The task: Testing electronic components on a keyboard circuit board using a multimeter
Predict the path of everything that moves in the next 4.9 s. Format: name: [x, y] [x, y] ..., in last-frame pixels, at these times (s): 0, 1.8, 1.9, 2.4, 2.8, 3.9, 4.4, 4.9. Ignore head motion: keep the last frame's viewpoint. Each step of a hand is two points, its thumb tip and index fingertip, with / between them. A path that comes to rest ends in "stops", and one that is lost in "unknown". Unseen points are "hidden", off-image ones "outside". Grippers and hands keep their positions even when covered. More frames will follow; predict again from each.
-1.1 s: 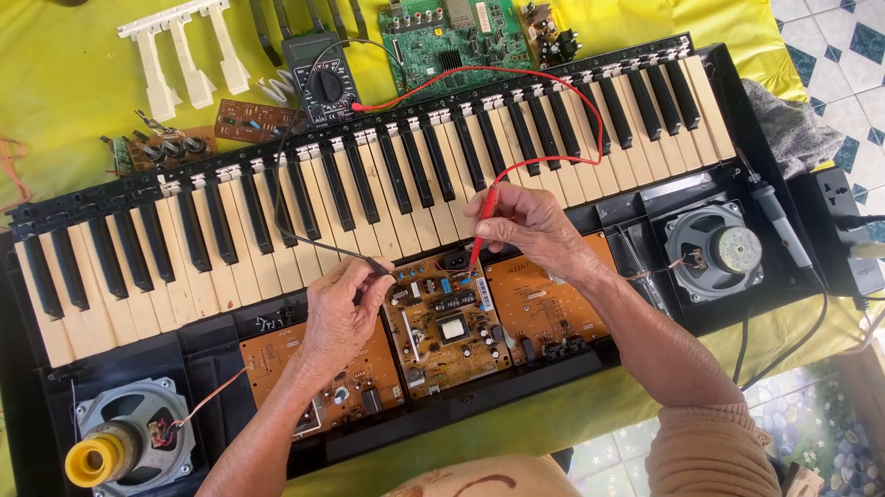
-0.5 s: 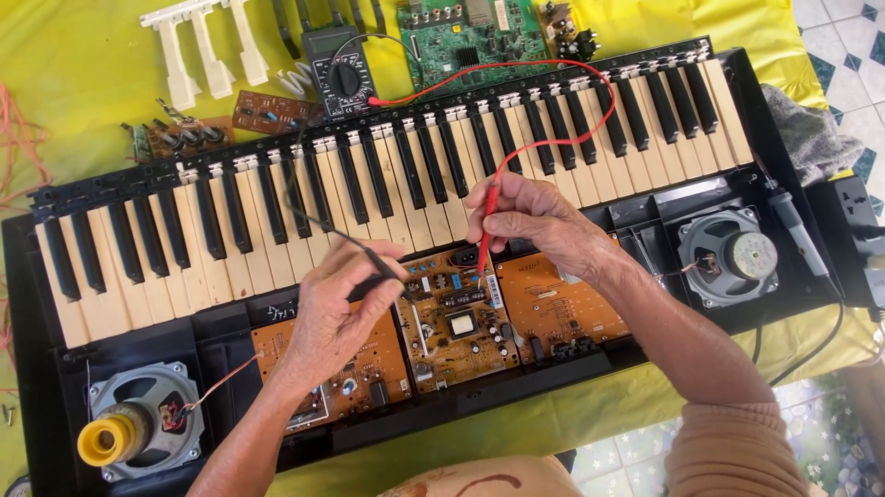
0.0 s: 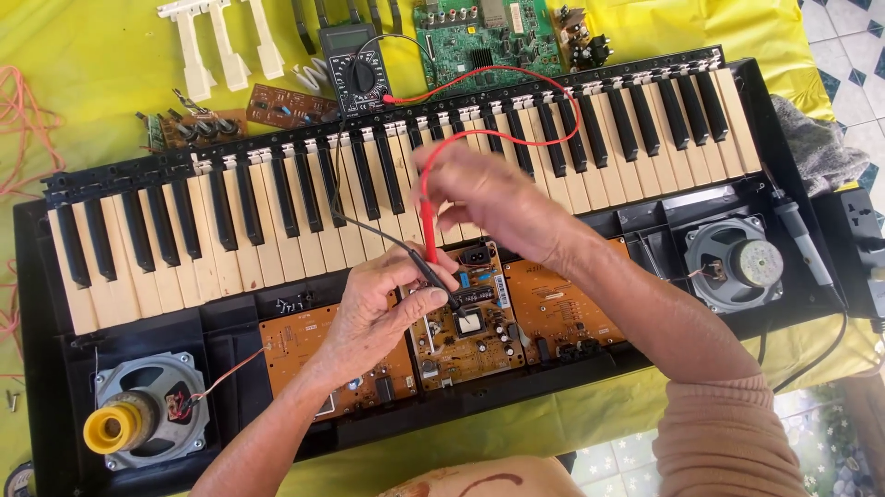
red multimeter probe with lead: [429, 232] [411, 223] [401, 219] [389, 223] [436, 232] [448, 213] [468, 243] [463, 246]
black multimeter probe with lead: [430, 273] [413, 266] [409, 263] [402, 265] [405, 281] [360, 262] [385, 241] [406, 223]
left hand: [451, 296]/[461, 279] [428, 275]/[437, 267] [420, 272]/[431, 261] [416, 269]/[427, 258] [412, 285]/[421, 272] [366, 268]/[378, 255] [398, 248]/[408, 236] [414, 223]/[424, 215]
right hand: [431, 174]/[405, 168] outside outside [388, 200]/[379, 215] [395, 208]/[383, 212] [419, 202]/[425, 211] [427, 240]/[431, 231] [437, 229]/[429, 232]

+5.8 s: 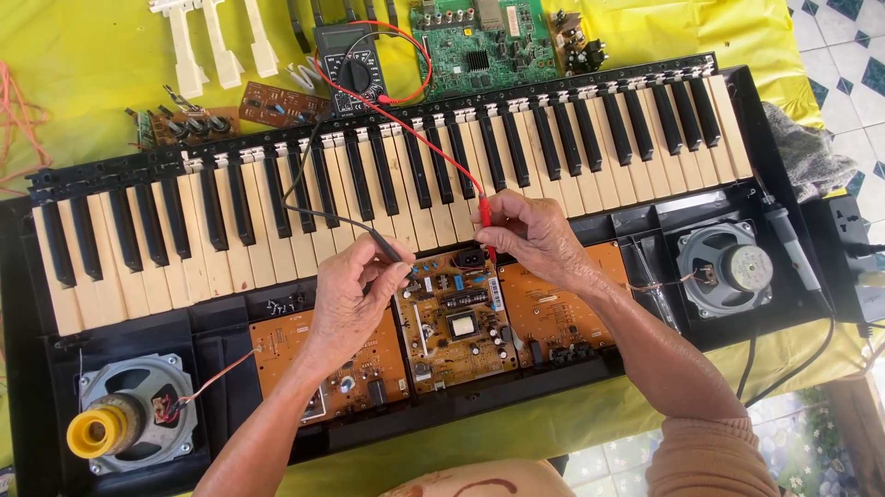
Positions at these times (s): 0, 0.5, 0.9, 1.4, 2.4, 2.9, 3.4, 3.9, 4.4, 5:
left hand: [406, 264]/[408, 257] [398, 257]/[403, 248] [405, 267]/[406, 260] [407, 259]/[408, 267] [405, 280]/[398, 274] [403, 269]/[404, 255] stops

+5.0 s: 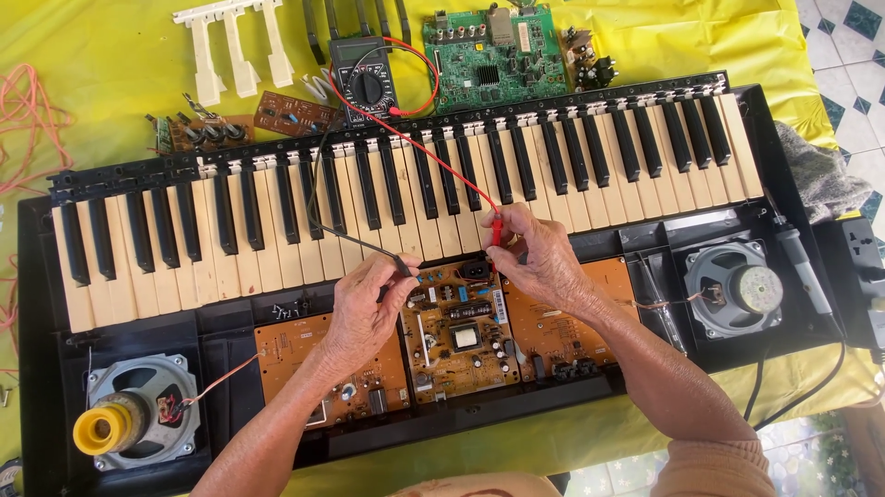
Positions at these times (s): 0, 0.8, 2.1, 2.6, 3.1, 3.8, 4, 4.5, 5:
left hand: [413, 272]/[419, 255] [417, 276]/[421, 261] [416, 280]/[416, 261] [418, 280]/[418, 262] [417, 284]/[414, 268] [416, 283]/[410, 269] [416, 282]/[410, 274] [416, 285]/[412, 276] [416, 282]/[415, 269]
right hand: [494, 246]/[488, 224] [490, 246]/[488, 228] [483, 258]/[482, 235] [485, 223]/[490, 209] [327, 69]/[348, 70] [355, 45]/[353, 62] [386, 30]/[383, 34] [444, 32]/[435, 68] [488, 251]/[495, 229]

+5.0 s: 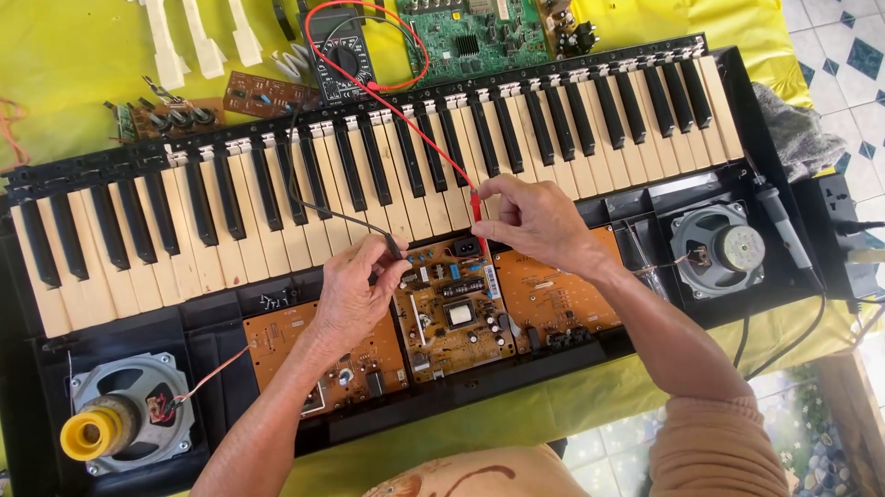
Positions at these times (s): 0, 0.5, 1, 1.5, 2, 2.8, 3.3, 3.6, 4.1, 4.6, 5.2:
right hand: [477, 225]/[482, 202] [483, 222]/[488, 222] stops

